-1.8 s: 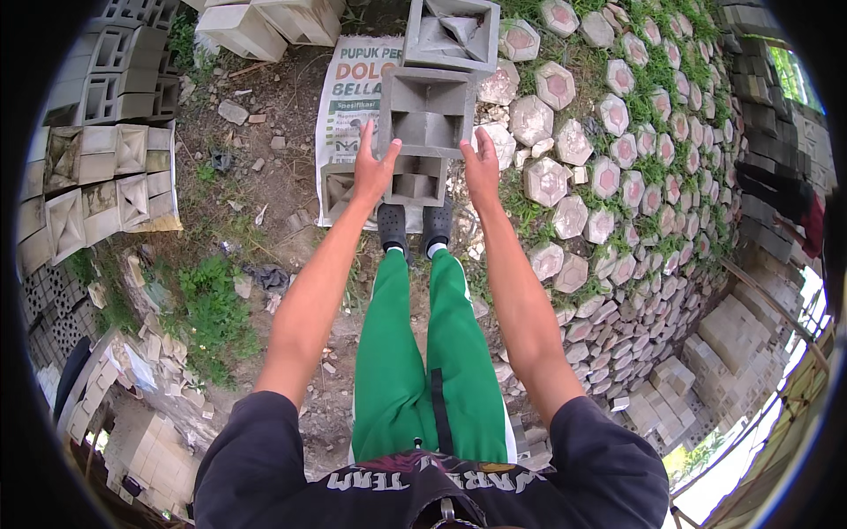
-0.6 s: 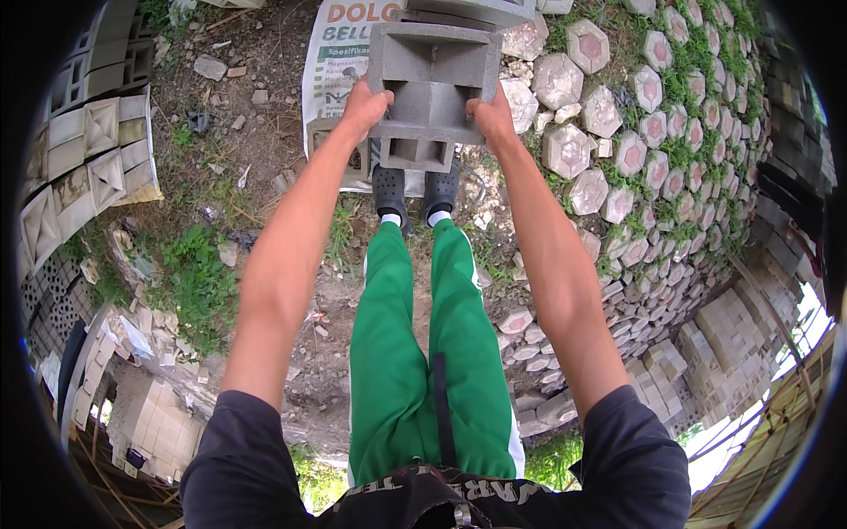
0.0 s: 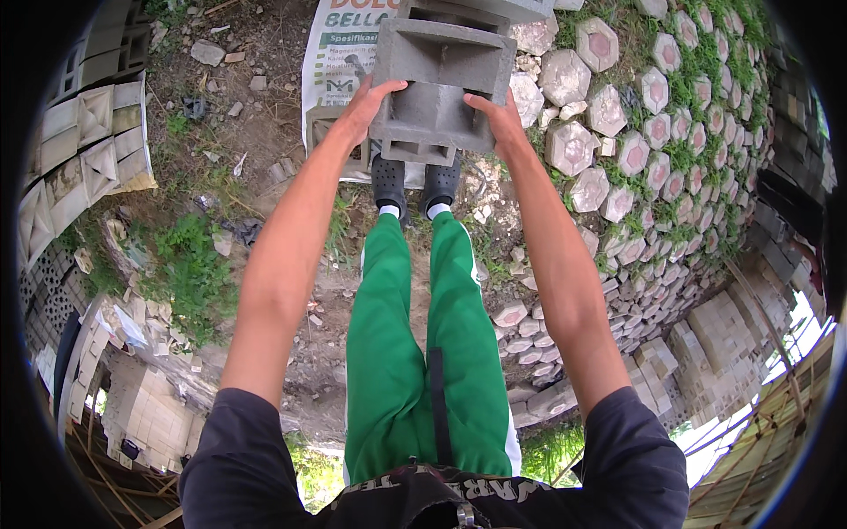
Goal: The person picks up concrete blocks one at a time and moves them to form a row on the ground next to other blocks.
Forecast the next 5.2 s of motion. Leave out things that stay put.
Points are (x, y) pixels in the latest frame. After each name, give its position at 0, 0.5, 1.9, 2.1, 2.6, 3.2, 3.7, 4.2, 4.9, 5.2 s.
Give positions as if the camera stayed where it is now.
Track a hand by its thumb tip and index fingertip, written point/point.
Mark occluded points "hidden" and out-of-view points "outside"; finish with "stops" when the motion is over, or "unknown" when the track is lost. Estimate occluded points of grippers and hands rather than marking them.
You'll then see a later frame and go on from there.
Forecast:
gray concrete breeze block with a curved center: (439, 83) (448, 86) (284, 447) (266, 456) (287, 465) (316, 471) (353, 476) (381, 474) (401, 466) (408, 463)
left hand: (404, 86)/(390, 77) (409, 101)/(404, 92) (292, 448)/(284, 417) (287, 454)/(276, 427) (317, 470)/(310, 453) (343, 479)/(352, 460) (374, 480)/(378, 463) (397, 479)/(402, 466) (411, 467)/(421, 455) (418, 463)/(427, 451)
right hand: (467, 102)/(489, 82) (485, 108)/(496, 88) (334, 452)/(294, 387) (284, 466)/(245, 421) (273, 463)/(254, 435) (288, 465)/(284, 449) (326, 474)/(328, 464) (358, 473)/(356, 460) (385, 468)/(388, 459) (392, 465)/(394, 456)

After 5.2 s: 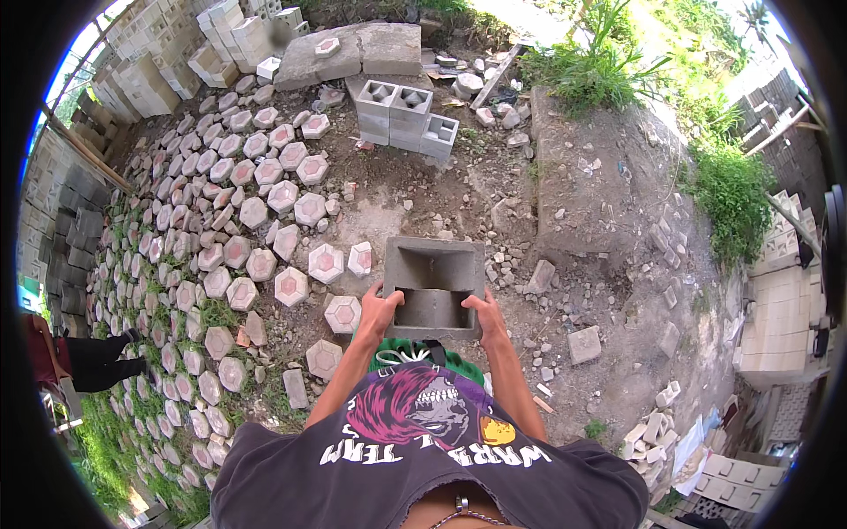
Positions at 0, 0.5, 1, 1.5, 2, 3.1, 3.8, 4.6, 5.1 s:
gray concrete breeze block with a curved center: (434, 287) (445, 198) (446, 166) (463, 128) (466, 119) (449, 149) (444, 146) (440, 143) (444, 148)
left hand: (402, 300)/(390, 284) (415, 191)/(403, 187) (421, 151)/(410, 153) (446, 108)/(432, 111) (449, 95)/(437, 102) (438, 143)/(432, 149) (430, 140)/(424, 146) (427, 141)/(424, 148) (422, 135)/(424, 141)
right hand: (467, 305)/(470, 285) (468, 207)/(473, 199) (468, 168)/(471, 166) (483, 127)/(490, 132) (484, 118)/(488, 119) (462, 142)/(469, 143) (455, 143)/(459, 142) (454, 133)/(459, 138) (460, 148)/(451, 148)

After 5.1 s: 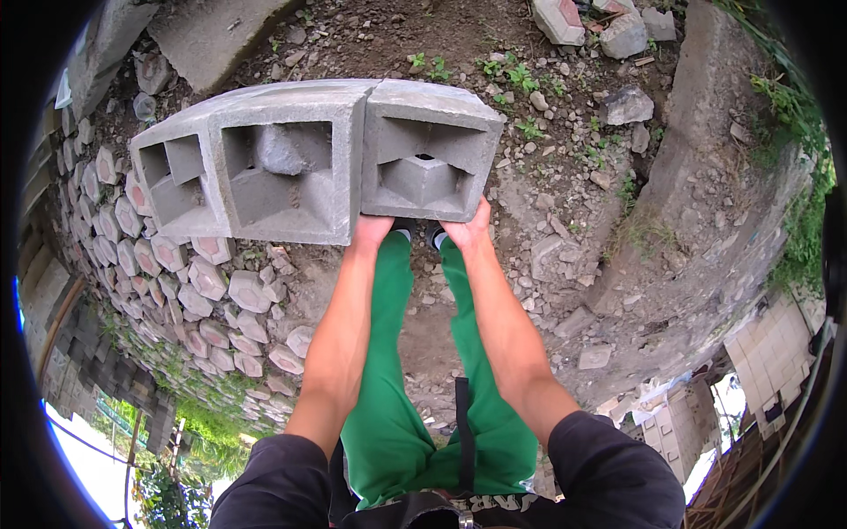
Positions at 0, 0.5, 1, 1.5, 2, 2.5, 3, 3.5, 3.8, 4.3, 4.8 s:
gray concrete breeze block with a curved center: (429, 155) (420, 155) (417, 152) (409, 157) (418, 155) (424, 155) (421, 158) (416, 153) stops
left hand: (357, 180)/(368, 162) (391, 186)/(373, 164) (373, 175)/(374, 155) (370, 187)/(359, 168) unknown
right hand: (473, 179)/(447, 169) (465, 178)/(443, 169) (467, 174)/(441, 167) (452, 149)/(483, 120) (428, 128)/(395, 87) (432, 127)/(399, 89) (426, 129)/(394, 91) (421, 156)/(429, 106) (474, 322)/(470, 297) outside outside

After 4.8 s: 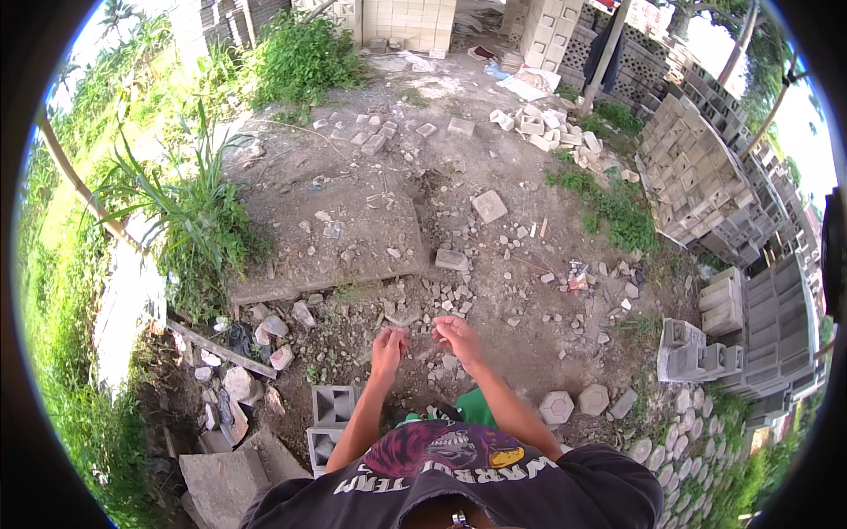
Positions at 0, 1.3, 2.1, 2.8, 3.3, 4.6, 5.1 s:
gray concrete breeze block with a four-square pattern: (680, 362) (680, 362) (680, 362) (680, 362) (680, 365) (708, 344) (719, 295)
left hand: (398, 329)/(403, 336) (680, 309)/(679, 312) (725, 324)/(723, 325) (709, 349)/(706, 349) (694, 350)/(693, 346) (725, 324)/(717, 321) (730, 278)/(720, 275)
right hand: (440, 326)/(436, 322) (687, 334)/(685, 335) (728, 343)/(726, 347) (710, 361)/(706, 365) (691, 368)/(690, 377) (724, 347)/(721, 351) (738, 299)/(735, 294)

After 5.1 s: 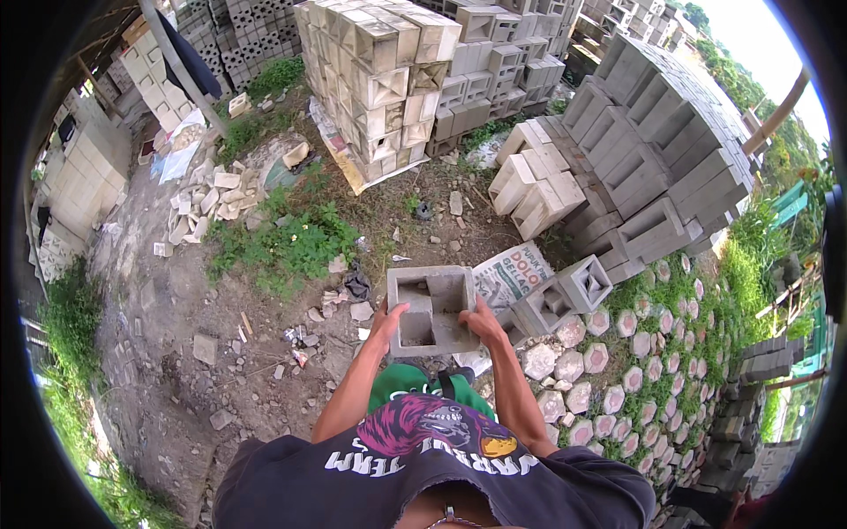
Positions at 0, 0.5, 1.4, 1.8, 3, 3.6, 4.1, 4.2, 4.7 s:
gray concrete breeze block with a four-square pattern: (431, 311) (317, 332) (299, 429) (296, 442) (266, 510) (246, 526) outside outside outside
left hand: (406, 307)/(397, 296) (300, 348)/(287, 345) (307, 450)/(321, 463) (309, 463)/(321, 471) (276, 528)/outside outside outside outside outside
right hand: (460, 319)/(464, 291) (323, 301)/(334, 287) (274, 414)/(268, 413) (271, 431)/(267, 432) (247, 500)/(242, 494) (229, 516)/(225, 511) outside outside outside

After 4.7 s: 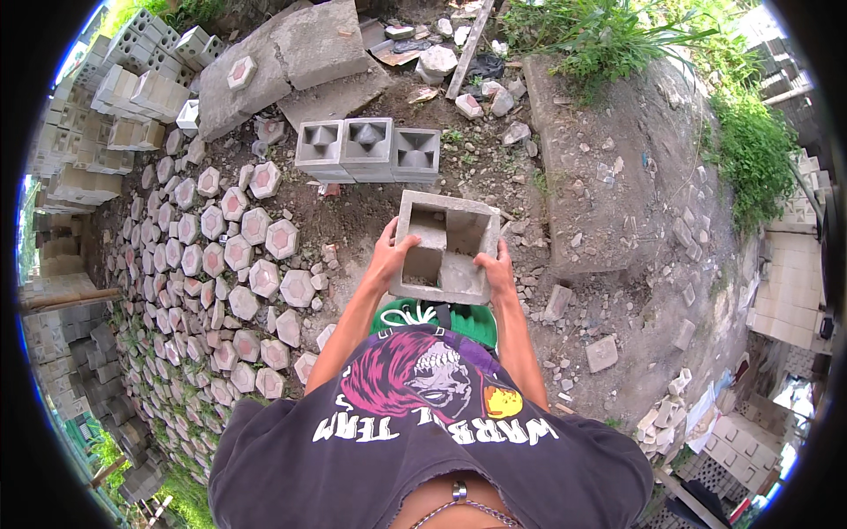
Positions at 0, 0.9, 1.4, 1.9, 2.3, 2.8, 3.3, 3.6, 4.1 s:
gray concrete breeze block with a four-square pattern: (446, 247) (434, 169) (431, 152) (425, 154) stops
left hand: (419, 240)/(401, 219) (411, 158)/(397, 161) (410, 144)/(403, 145) (406, 146)/(396, 146) (402, 146)/(395, 148) (372, 174)/(390, 170) (373, 168)/(388, 163) (372, 167)/(383, 158) (363, 173)/(381, 163)
right hand: (477, 262)/(489, 236) (461, 173)/(473, 161) (452, 160)/(460, 150) (443, 159)/(449, 149) (442, 151)/(450, 147) (460, 138)/(444, 148) (455, 139)/(441, 146) (450, 137)/(437, 146) (457, 135)/(450, 144)

